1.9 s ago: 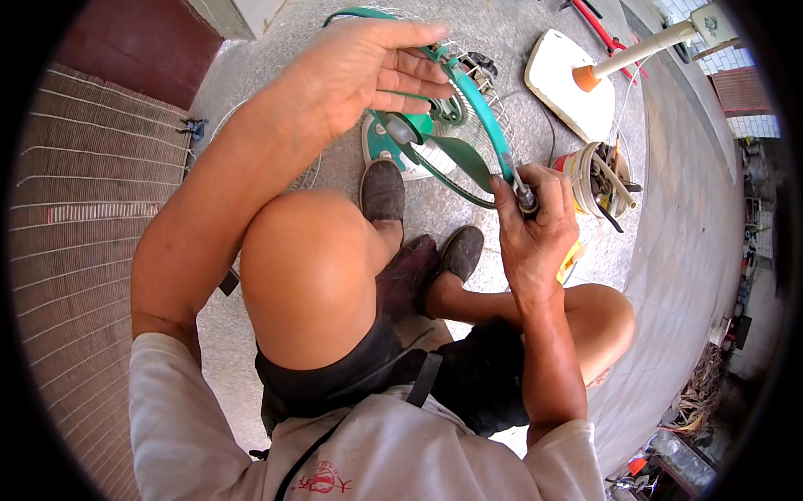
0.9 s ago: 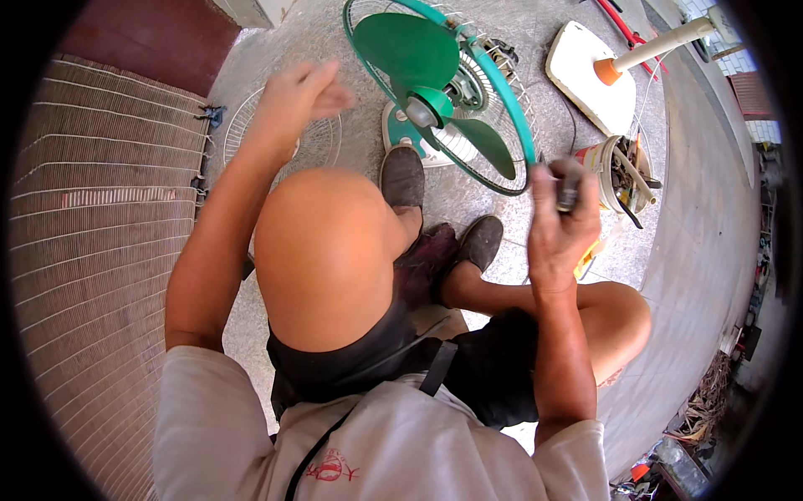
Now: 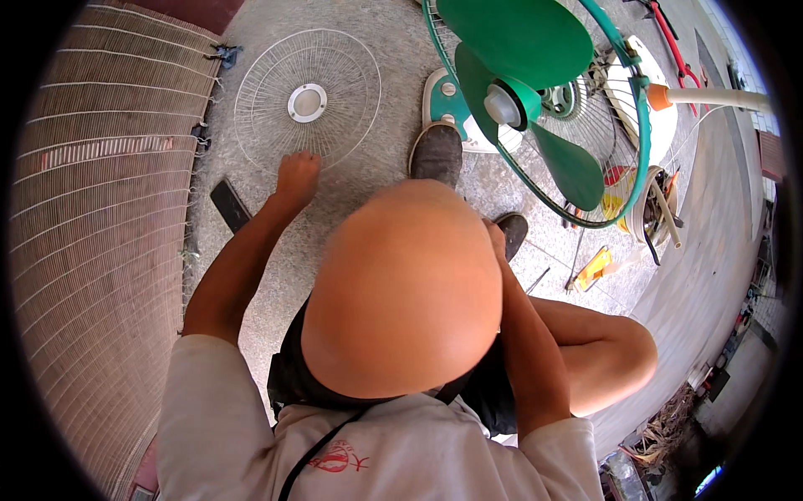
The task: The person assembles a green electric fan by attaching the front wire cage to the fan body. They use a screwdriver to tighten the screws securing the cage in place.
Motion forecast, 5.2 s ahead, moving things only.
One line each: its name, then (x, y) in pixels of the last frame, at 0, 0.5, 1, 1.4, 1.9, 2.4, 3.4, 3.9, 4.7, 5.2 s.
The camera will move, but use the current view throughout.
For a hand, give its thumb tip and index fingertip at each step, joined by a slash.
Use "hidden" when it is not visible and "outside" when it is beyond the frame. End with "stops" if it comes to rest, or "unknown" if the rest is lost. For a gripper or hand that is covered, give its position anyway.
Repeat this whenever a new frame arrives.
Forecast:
white wire front fan cage: (307, 103) (326, 137) (355, 105) (456, 133) (477, 131) (494, 121) (495, 102) (504, 100) (488, 99) (477, 90)
screwdriver with black and pale yellow handle: (488, 222) (465, 227) stops
left hand: (310, 170)/(312, 168) (262, 135)/(269, 127) (214, 36)/(209, 64) outside/(375, 5) outside outside outside outside outside outside
right hand: (464, 230)/(470, 221) (473, 223)/(480, 215) (492, 195)/(524, 167) (536, 225)/(558, 209) (586, 249)/(560, 249) (598, 234)/(567, 237) (581, 217)/(601, 208) (592, 212)/(607, 205) (590, 207)/(619, 197) (590, 214)/(624, 193)

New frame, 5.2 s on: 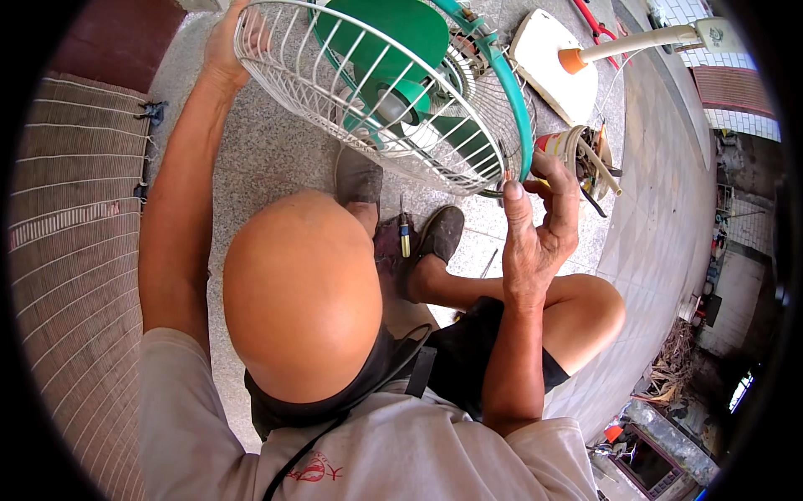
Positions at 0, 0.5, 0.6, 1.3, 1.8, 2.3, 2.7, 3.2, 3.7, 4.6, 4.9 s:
white wire front fan cage: (370, 100) (393, 100) (394, 100) (403, 88) (421, 84) (481, 70) (521, 61) (536, 68) (507, 86) (445, 134) (447, 135)
green-bladed electric fan body: (417, 98) (421, 99) (420, 99) (421, 96) (428, 94) (465, 84) (499, 73) (507, 76) (469, 92) (416, 140) (417, 141)
left hand: outside/(240, 32) outside/(278, 17) outside/(283, 14) outside outside outside outside outside outside (449, 34)/(429, 54) (451, 36)/(428, 55)
right hand: (503, 185)/(535, 157) (504, 182)/(533, 158) (503, 180)/(533, 156) (504, 143)/(538, 132) (551, 134)/(560, 115) (613, 116)/(604, 100) (633, 100)/(612, 93) (628, 111)/(605, 105) (591, 132)/(567, 126) (522, 165)/(499, 167) (519, 163)/(506, 162)

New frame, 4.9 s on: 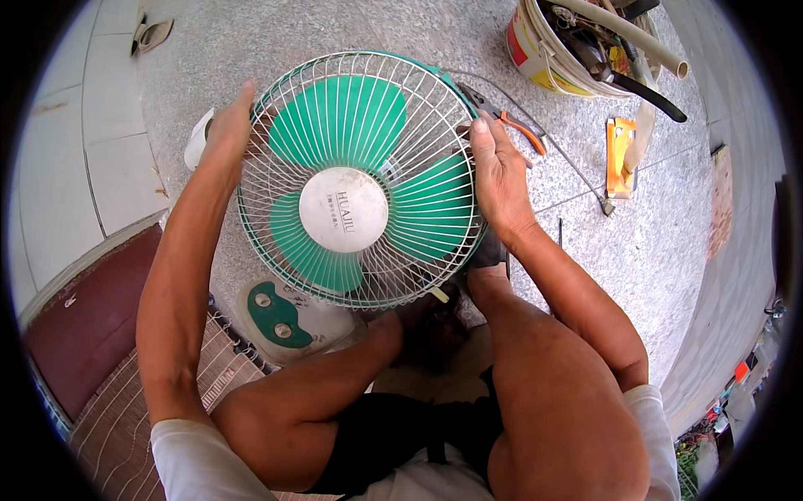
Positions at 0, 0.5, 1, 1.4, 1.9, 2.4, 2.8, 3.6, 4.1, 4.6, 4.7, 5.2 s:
white wire front fan cage: (356, 184) (366, 191) (367, 189) (362, 193) (364, 193) (376, 199) (377, 197) (379, 200) (376, 202) (378, 200) stops
green-bladed electric fan body: (350, 202) (359, 203) (360, 203) (352, 207) (355, 206) (368, 208) stops
left hand: (250, 81)/(268, 113) (273, 101)/(265, 88) (253, 112)/(261, 113) (257, 113)/(264, 114) (253, 116)/(256, 111) (240, 160)/(246, 135) (255, 163)/(254, 127) (275, 167)/(259, 118) (262, 209)/(239, 166) (302, 190)/(285, 168) (300, 188)/(285, 166) (282, 172)/(277, 142)
right hand: (478, 124)/(476, 117) (481, 129)/(481, 119) (468, 146)/(496, 115) (442, 194)/(455, 155) (407, 219)/(412, 149) (483, 190)/(506, 144) (486, 182)/(500, 142) (488, 165)/(504, 138) (502, 169)/(506, 150) (504, 169)/(504, 152) (505, 169)/(504, 153) (501, 162)/(500, 147)

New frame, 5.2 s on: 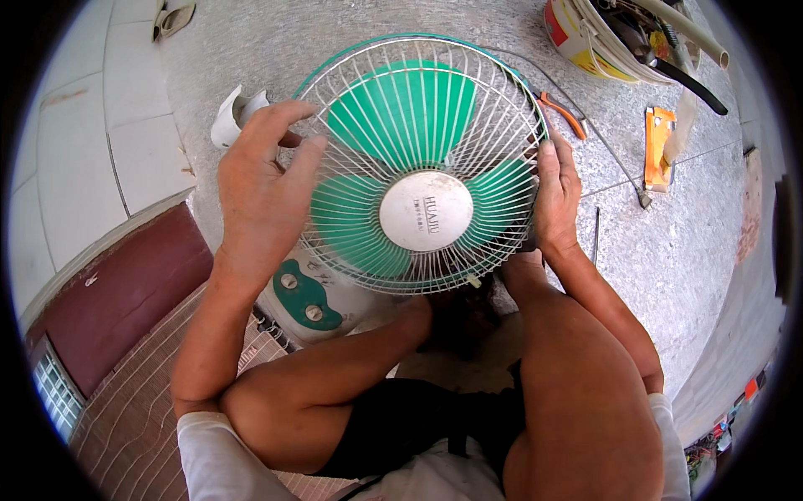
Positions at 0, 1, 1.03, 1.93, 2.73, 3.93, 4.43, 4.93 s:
white wire front fan cage: (418, 172) (416, 175) (417, 173) (408, 191) (415, 174) (397, 169) (403, 171) (404, 172)
left hand: (318, 143)/(313, 113) (277, 152)/(285, 119) (276, 152)/(284, 118) (273, 153)/(282, 121) (274, 159)/(284, 112) (253, 125)/(267, 86) (268, 103)/(278, 76) (271, 101)/(280, 74)
right hand: (545, 144)/(543, 129) (536, 147)/(542, 129) (536, 147)/(543, 129) (532, 155)/(542, 140) (544, 164)/(531, 141) (535, 151)/(521, 140) (542, 142)/(522, 141) (537, 157)/(524, 137)

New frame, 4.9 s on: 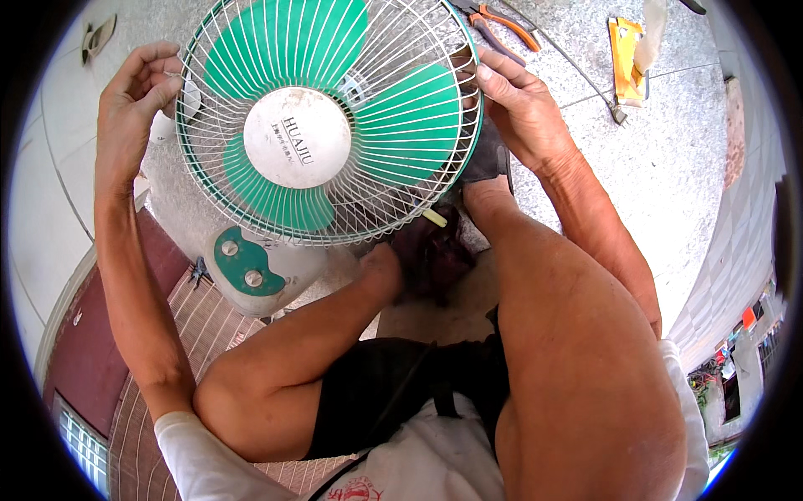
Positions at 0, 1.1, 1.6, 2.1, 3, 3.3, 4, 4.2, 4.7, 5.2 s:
white wire front fan cage: (321, 115) (327, 107) (332, 110) (335, 111) (337, 112) (333, 112) (343, 112) stops
green-bladed electric fan body: (317, 130) (321, 126) (325, 129) (323, 129) (327, 130) (320, 130) (330, 130) (336, 131) stops
left hand: (173, 82)/(178, 52) (192, 90)/(193, 51) (198, 91)/(196, 55) (212, 98)/(209, 54) (213, 102)/(205, 61) (218, 96)/(206, 42) (231, 84)/(216, 42) (228, 82)/(217, 41) (220, 76)/(207, 42) (222, 75)/(206, 43)
right hand: (478, 71)/(462, 53) (479, 48)/(466, 69) (482, 54)/(481, 66) outside outside outside outside (505, 33)/(506, 41) (480, 174)/(487, 176) (490, 151)/(497, 127)

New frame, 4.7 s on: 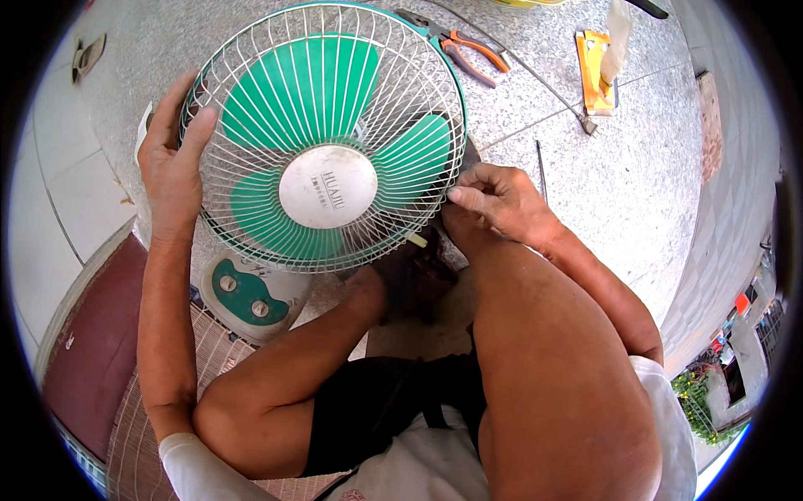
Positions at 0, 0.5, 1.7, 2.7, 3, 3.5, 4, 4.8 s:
white wire front fan cage: (326, 145) (326, 145) (331, 146) (331, 154) (330, 156) (329, 149) (312, 168) (287, 181)
green-bladed electric fan body: (320, 163) (321, 163) (326, 163) (322, 175) (320, 178) (319, 176) (299, 199) (277, 205)
left hand: (210, 111)/(197, 76) (213, 111)/(195, 77) (218, 108)/(203, 70) (215, 97)/(207, 62) (190, 141)/(186, 105) (195, 138)/(207, 121) (219, 154)/(212, 126) (228, 158)/(216, 121)
right hand: (456, 195)/(463, 197) (464, 173)/(470, 150) (457, 177)/(461, 144) (457, 169)/(459, 140) (461, 167)/(464, 137) (462, 164)/(461, 140) (498, 63)/(498, 69) (223, 109)/(238, 63)

